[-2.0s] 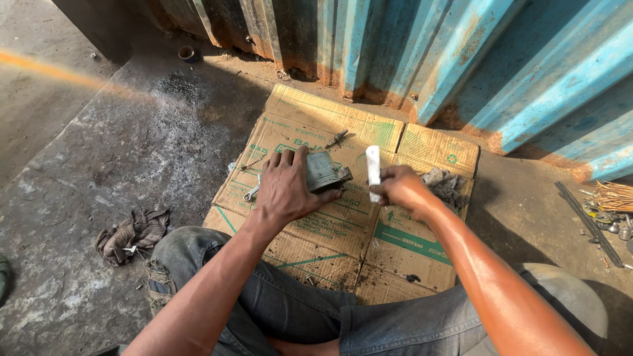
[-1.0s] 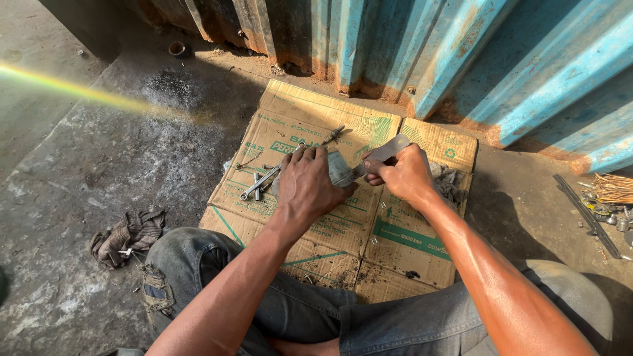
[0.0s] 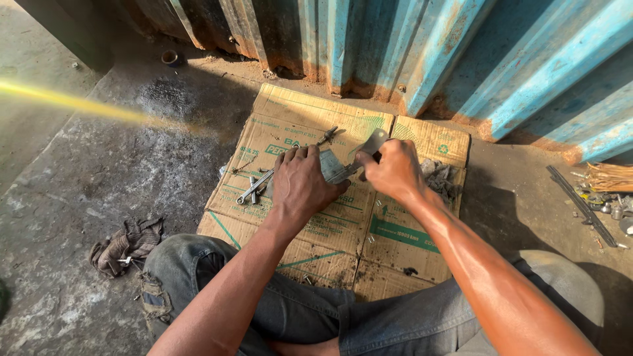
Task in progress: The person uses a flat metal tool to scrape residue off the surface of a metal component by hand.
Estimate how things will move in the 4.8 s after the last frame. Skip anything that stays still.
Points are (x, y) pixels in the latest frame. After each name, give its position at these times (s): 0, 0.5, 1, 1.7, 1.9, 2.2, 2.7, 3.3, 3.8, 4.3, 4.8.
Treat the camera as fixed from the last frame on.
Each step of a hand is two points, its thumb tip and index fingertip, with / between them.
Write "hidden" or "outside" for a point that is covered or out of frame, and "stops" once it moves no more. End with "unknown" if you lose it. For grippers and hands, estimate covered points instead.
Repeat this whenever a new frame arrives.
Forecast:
grey metal engine cover: (321, 169) (323, 169) (330, 176) (338, 180) (341, 176) (341, 178) (338, 182) (310, 194) (331, 187) (329, 192) (331, 193)
flat metal scraper blade: (368, 149) (394, 120) (361, 163) (390, 134) (363, 173) (363, 182) (402, 132) (359, 153) (359, 158) (358, 153) (359, 148)
left hand: (347, 186)/(312, 148) (349, 187)/(315, 146) (348, 202)/(330, 152) (351, 205)/(338, 158) (352, 204)/(339, 156) (353, 200)/(337, 159) (349, 206)/(335, 161) (306, 217)/(309, 165) (332, 216)/(315, 163) (356, 216)/(328, 168) (354, 220)/(331, 172)
right hand: (367, 160)/(366, 159) (374, 131)/(375, 136) (361, 173)/(366, 177) (381, 150)/(384, 153) (359, 187)/(376, 188) (366, 195)/(371, 201) (380, 147)/(383, 149) (341, 169)/(343, 168) (343, 173)/(345, 171) (347, 172)/(345, 172) (345, 163)/(345, 162)

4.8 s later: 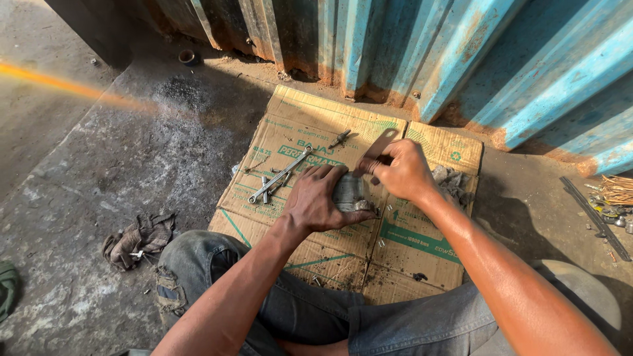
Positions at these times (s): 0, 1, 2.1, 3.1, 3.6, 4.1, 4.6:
grey metal engine cover: (346, 194) (345, 198) (345, 201) (351, 209) (356, 168) (348, 195) (376, 194)
flat metal scraper blade: (376, 150) (365, 172) (383, 164) (389, 155) (420, 130) (365, 168) (380, 177)
left hand: (369, 221)/(346, 173) (367, 227)/(345, 174) (364, 231)/(343, 175) (350, 239)/(343, 187) (333, 189)/(334, 143) (329, 216)/(346, 160) (350, 214)/(377, 166)
right hand: (362, 165)/(361, 163) (353, 197)/(357, 193) (364, 185)/(366, 184) (373, 175)/(374, 165) (399, 139)/(399, 138) (350, 188)/(357, 186) (374, 184)/(373, 182)

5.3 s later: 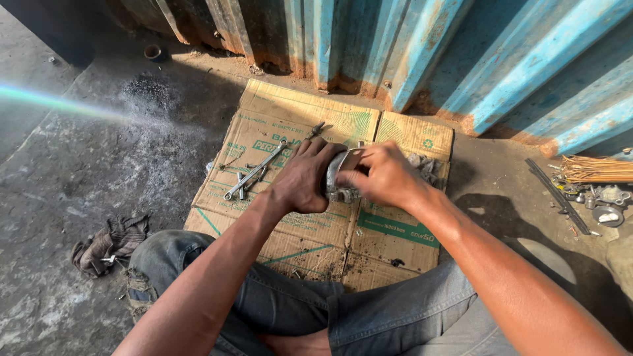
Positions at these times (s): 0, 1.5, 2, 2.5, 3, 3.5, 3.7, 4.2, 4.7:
grey metal engine cover: (340, 178) (347, 169) (351, 173) (359, 169) (362, 168) (363, 169) (354, 167) (355, 164) (347, 165)
flat metal scraper blade: (347, 166) (374, 133) (355, 139) (367, 141) (377, 132) (371, 142) (356, 159) (368, 154) (355, 156)
left hand: (322, 198)/(340, 148) (322, 195)/(335, 145) (333, 192)/(343, 144) (340, 193)/(350, 146) (343, 193)/(352, 145) (344, 192)/(356, 144) (345, 188)/(353, 144) (342, 191)/(353, 139) (341, 188)/(347, 142)
right hand: (341, 181)/(348, 181) (352, 153)/(357, 156) (347, 158)/(352, 160) (360, 154)/(363, 159) (360, 155)/(361, 153) (361, 154)/(361, 151) (351, 172)/(352, 163) (358, 170)/(358, 161) (347, 171)/(359, 158)

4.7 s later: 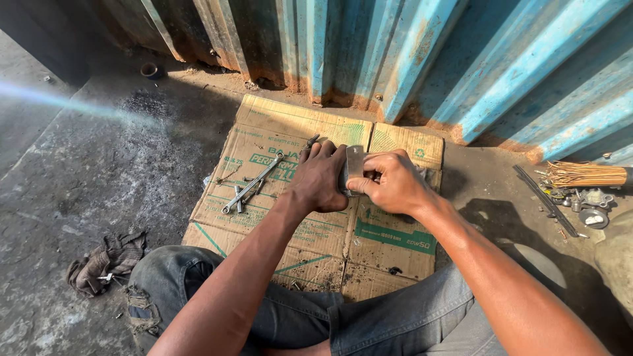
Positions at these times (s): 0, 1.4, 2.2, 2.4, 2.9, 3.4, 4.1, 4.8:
grey metal engine cover: (346, 176) (307, 182) (308, 181) (309, 179) (308, 179) (308, 180) stops
flat metal scraper blade: (354, 167) (384, 133) (373, 138) (353, 165) (354, 168) (355, 168) (367, 144) (342, 174)
left hand: (341, 199)/(346, 154) (358, 206)/(327, 166) (357, 207)/(326, 170) (351, 206)/(326, 166) (353, 204)/(327, 165) (353, 202)/(328, 166) (353, 208)/(327, 163) (348, 202)/(328, 166)
right hand: (347, 182)/(358, 169) (365, 144)/(366, 151) (358, 153)/(363, 162) (342, 177)/(348, 175) (342, 184)/(354, 181) (347, 187)/(350, 183) (355, 158)/(361, 161) (339, 187)/(362, 187)

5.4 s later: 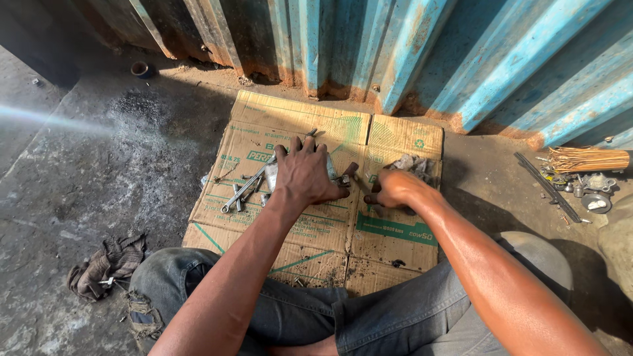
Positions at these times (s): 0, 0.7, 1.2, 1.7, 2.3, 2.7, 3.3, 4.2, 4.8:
crumpled grey rag: (410, 171) (340, 171) (369, 147) (413, 186) stops
small brown sandpaper piece: (350, 171) (350, 171) (350, 171) (351, 166) (351, 159) (352, 155) (338, 174) (339, 174) (342, 168)
left hand: (345, 196)/(321, 156) (341, 192)/(325, 131) (364, 204)/(331, 149) (342, 201)/(325, 141) (343, 195)/(322, 156) (342, 194)/(323, 153) (340, 191)/(322, 157) (341, 187)/(321, 164) (341, 185)/(323, 162)
right hand: (382, 197)/(385, 184) (338, 177)/(343, 165) (386, 155)/(381, 151) (359, 178)/(349, 173) (356, 187)/(352, 176) (357, 167)/(356, 159) (344, 178)/(344, 173) (344, 170)/(343, 169) (344, 170)/(344, 172)

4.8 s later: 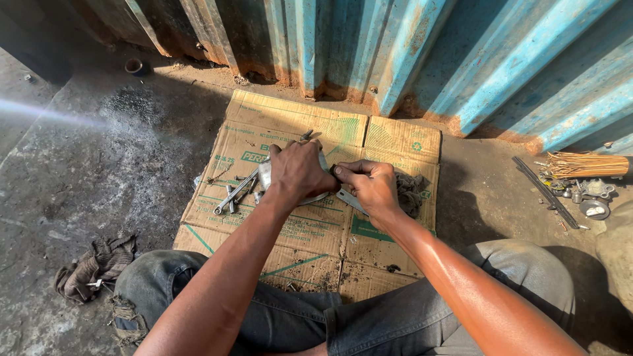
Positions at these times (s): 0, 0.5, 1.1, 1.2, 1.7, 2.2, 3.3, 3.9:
small brown sandpaper piece: (334, 170) (333, 166) (336, 159) (334, 161) (329, 162) (330, 161) (327, 159) (344, 145)
right hand: (338, 171)/(337, 173) (336, 168)/(337, 170) (337, 161)/(339, 167) (335, 163)/(338, 168) (332, 161)/(336, 165) (332, 165)/(337, 167) (331, 160)/(337, 166) (343, 149)/(345, 155)

